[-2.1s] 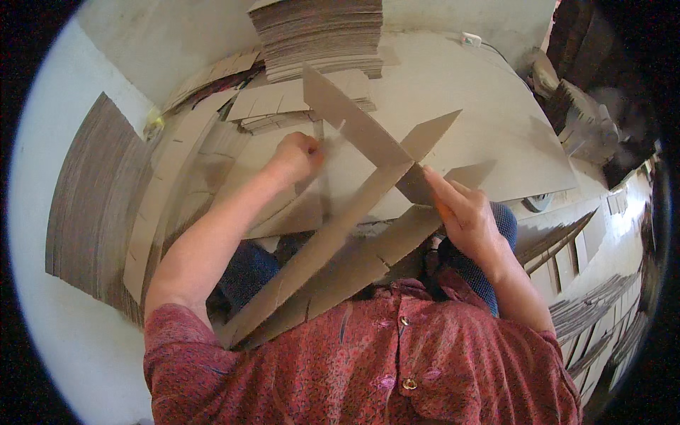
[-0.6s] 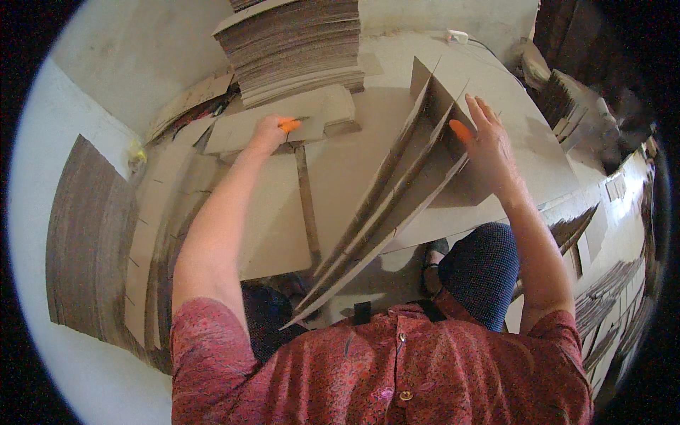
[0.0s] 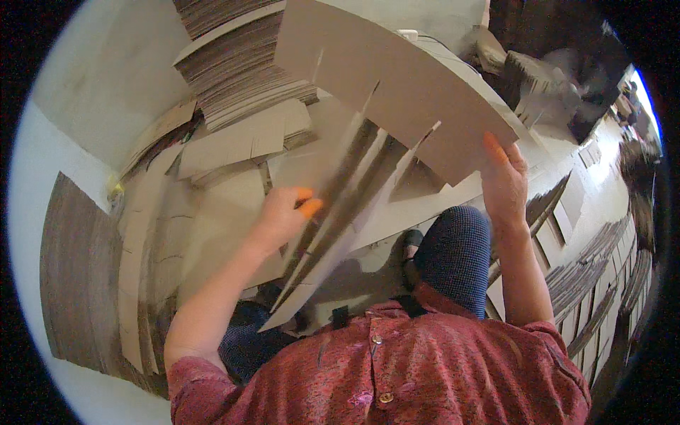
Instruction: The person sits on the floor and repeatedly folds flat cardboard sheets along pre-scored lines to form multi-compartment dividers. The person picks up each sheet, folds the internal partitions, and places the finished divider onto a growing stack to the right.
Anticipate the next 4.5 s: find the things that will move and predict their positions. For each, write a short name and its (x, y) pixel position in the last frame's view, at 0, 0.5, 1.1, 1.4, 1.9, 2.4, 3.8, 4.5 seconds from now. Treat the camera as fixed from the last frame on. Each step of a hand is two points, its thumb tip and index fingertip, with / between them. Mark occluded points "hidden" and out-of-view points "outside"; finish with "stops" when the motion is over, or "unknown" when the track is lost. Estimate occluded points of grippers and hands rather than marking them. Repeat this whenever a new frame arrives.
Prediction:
cardboard grid divider: (356, 197) (343, 212) (345, 195) (357, 186) (375, 181) (374, 181) (368, 177) (345, 205)
long slotted cardboard strip: (324, 207) (291, 211) hidden hidden hidden (312, 191) (296, 181) hidden
short slotted cardboard strip: (393, 90) (406, 119) (399, 142) (413, 133) (394, 162) (390, 157) (388, 154) hidden
short slotted cardboard strip: (244, 140) (244, 140) (244, 140) (244, 140) (244, 140) (244, 140) (244, 139) (363, 148)
left hand: (318, 214)/(312, 201) (263, 224)/(263, 218) (346, 276)/(339, 254) (369, 249)/(369, 236) (372, 250)/(371, 238) (379, 253)/(377, 240) (267, 152)/(262, 137) (303, 153)/(283, 120)
right hand: (490, 144)/(483, 129) (488, 182)/(482, 174) (479, 200)/(477, 196) (491, 193)/(491, 187) (469, 195)/(467, 190) (460, 202)/(458, 195) (453, 184)/(444, 160) (461, 176)/(453, 161)

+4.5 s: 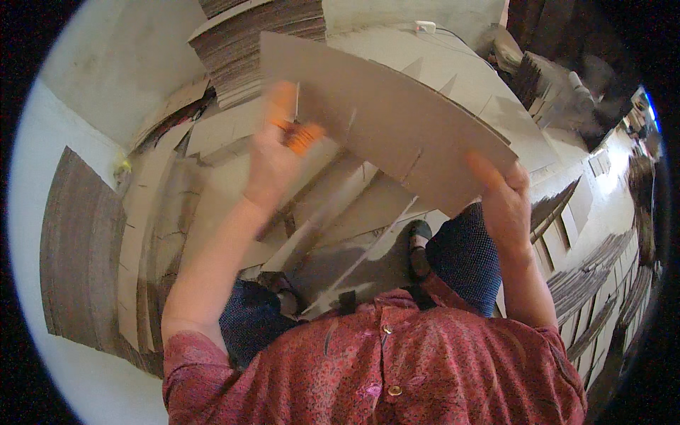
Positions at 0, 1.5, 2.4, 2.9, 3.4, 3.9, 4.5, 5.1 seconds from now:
cardboard grid divider: (356, 186) (389, 163) (396, 129) (423, 104) (392, 137) stops
long slotted cardboard strip: hidden (318, 174) (354, 108) hidden hidden hidden hidden hidden
short slotted cardboard strip: hidden (416, 141) (436, 103) (434, 104) (418, 110) (421, 108) (431, 110) (428, 107)
short slotted cardboard strip: (382, 122) (377, 171) (404, 135) (397, 138) (387, 141) (388, 142) (386, 150) (384, 142)
short slotted cardboard strip: (228, 127) (228, 127) (253, 118) (348, 141) (337, 168) (347, 162) (332, 183) (336, 174)
left hand: (317, 131)/(298, 96) (306, 170)/(315, 145) (278, 125)/(272, 113) (379, 228)/(387, 200) (339, 254)/(339, 241) (331, 248)/(331, 235) (297, 214)/(281, 194) (297, 196)/(298, 194)
right hand: (475, 163)/(468, 148) (464, 224)/(445, 188) (462, 178)/(452, 149) (437, 153)/(435, 136) (430, 203)/(425, 197) (429, 204)/(428, 199) (440, 225)/(455, 189) (406, 194)/(384, 160)

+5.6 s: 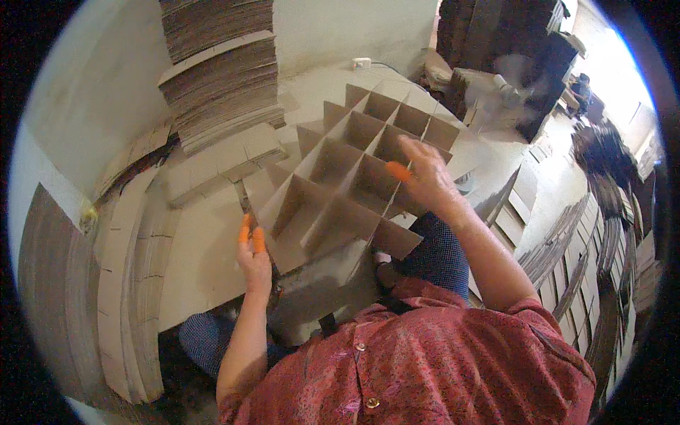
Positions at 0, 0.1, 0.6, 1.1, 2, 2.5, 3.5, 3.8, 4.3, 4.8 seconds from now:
cardboard grid divider: (351, 170) (356, 169) (397, 176) (562, 171) (508, 224) (496, 216) (496, 216) (496, 216) hidden hidden
short slotted cardboard strip: (221, 161) (221, 161) (221, 161) (221, 161) (221, 161) (227, 158) (276, 198) (298, 211) (302, 214) (301, 218)
bunch of long slotted cardboard strips: (119, 271) (119, 271) (119, 271) (119, 271) (119, 271) (119, 271) (119, 271) (119, 271) (117, 293) (120, 313)
left hand: (262, 230)/(250, 217) (260, 231)/(246, 217) (356, 289)/(363, 269) (341, 290)/(341, 280) (329, 295)/(333, 283) (250, 180)/(236, 159) (321, 233)/(326, 217) (171, 262)/(146, 247) (109, 371)/(112, 380) (128, 380)/(132, 381)
right hand: (393, 167)/(402, 136) (414, 164)/(427, 145) (395, 223)/(393, 198) (540, 213)/(555, 188) (474, 235)/(494, 227) (413, 210)/(421, 187) (367, 218)/(357, 211) (371, 224)/(364, 219) (371, 241)/(360, 223) (366, 234)/(364, 229)

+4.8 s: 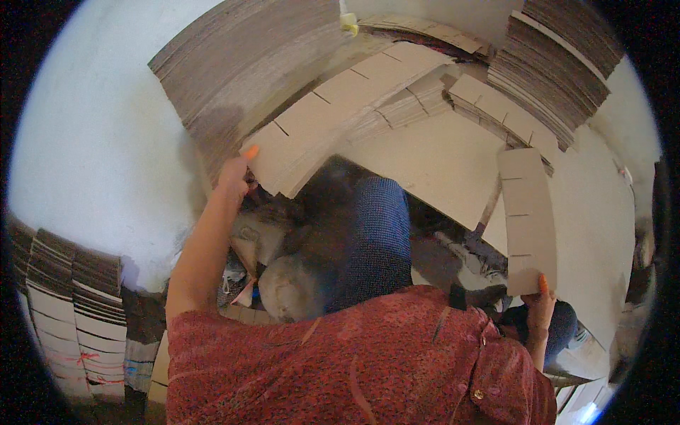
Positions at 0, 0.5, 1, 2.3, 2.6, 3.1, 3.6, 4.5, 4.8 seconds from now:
bunch of long slotted cardboard strips: (329, 106) (331, 109) (333, 103) (354, 129) (376, 135) (376, 135) (376, 135) (383, 141) (382, 134)
left hand: (258, 148)/(257, 153) (259, 157)/(270, 160) (261, 147)/(269, 145) (252, 205)/(255, 178) (287, 144)/(278, 125) (319, 112)/(295, 102) (309, 100)/(305, 93) (353, 153)/(340, 115) (353, 151)/(330, 116)

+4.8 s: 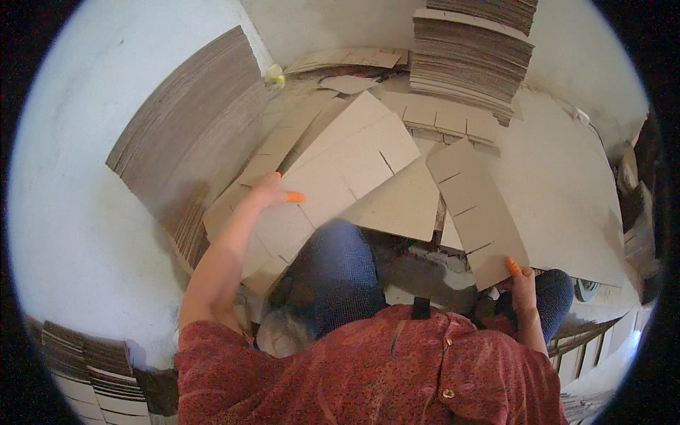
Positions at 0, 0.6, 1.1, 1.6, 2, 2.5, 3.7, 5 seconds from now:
short slotted cardboard strip: (475, 210) (475, 211) (476, 212) (487, 210) (482, 160) (472, 192) (477, 171) (491, 192)
bunch of long slotted cardboard strips: (319, 181) (296, 169) (294, 151) (303, 146) stops
long slotted cardboard strip: hidden hidden (284, 142) (277, 136) (366, 247) (437, 265) (447, 276) (459, 283)
long slotted cardboard strip: hidden hidden hidden hidden (291, 142) (291, 142) (333, 189) (452, 254)
long slotted cardboard strip: hidden hidden hidden hidden hidden hidden (284, 146) (340, 212)
left hand: (301, 202)/(276, 174) (268, 188)/(254, 172) (268, 159)/(256, 143) (319, 129)/(310, 127) (423, 199)/(417, 199) (479, 244)/(471, 240) (372, 168)/(365, 163) (385, 178)/(381, 177)
right hand: (510, 260)/(504, 265) (509, 260)/(501, 269) (509, 261)/(503, 267) (517, 265)/(514, 264) (528, 246)/(524, 242) (519, 247)/(519, 242) (519, 236)/(518, 206) (535, 269)/(532, 234)

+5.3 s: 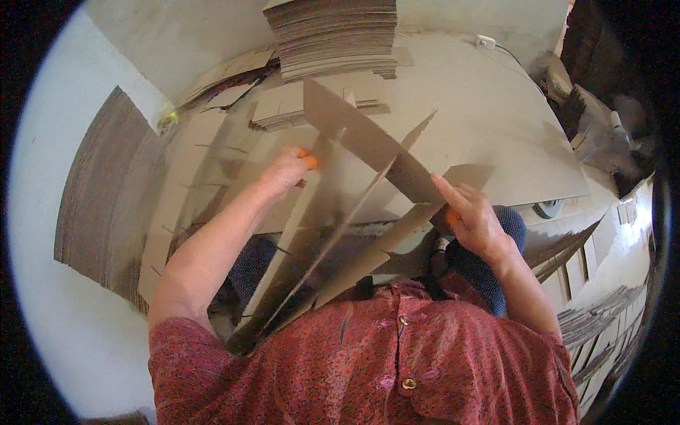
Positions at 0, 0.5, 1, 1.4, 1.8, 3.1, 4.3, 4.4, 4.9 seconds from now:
short slotted cardboard strip: (370, 143) (389, 153) (444, 129) (455, 113) (465, 96) (514, 137) (487, 131) stops
long slotted cardboard strip: (377, 250) (381, 253) (406, 219) (413, 203) (422, 183) (419, 194) (434, 209) (438, 209) (444, 219)
long slotted cardboard strip: (345, 223) (351, 222) (388, 200) (396, 181) (410, 159) (381, 173) (399, 158) (401, 159) (395, 181)
long slotted cardboard strip: (292, 218) (316, 216) (365, 160) (378, 147) (401, 122) (348, 153) (403, 144) (404, 145) (367, 160)
short slotted cardboard strip: (292, 101) (292, 101) (322, 94) (316, 100) (334, 82) (469, 107) (461, 139) (460, 139) (467, 143)
left hand: (316, 160)/(314, 163) (342, 169)/(340, 168) (350, 118)/(336, 96) (345, 113)/(342, 101) (341, 99)/(349, 86) (319, 165)/(314, 163) (444, 192)/(437, 185) (443, 189)/(436, 179) (383, 142)/(372, 141)
right hand: (452, 212)/(435, 175) (463, 203)/(441, 168) (492, 165)/(475, 139) (501, 141)/(485, 117) (481, 114)/(486, 98) (521, 171)/(519, 164) (508, 187)/(507, 176) (506, 191)/(506, 179) (514, 195)/(505, 165)

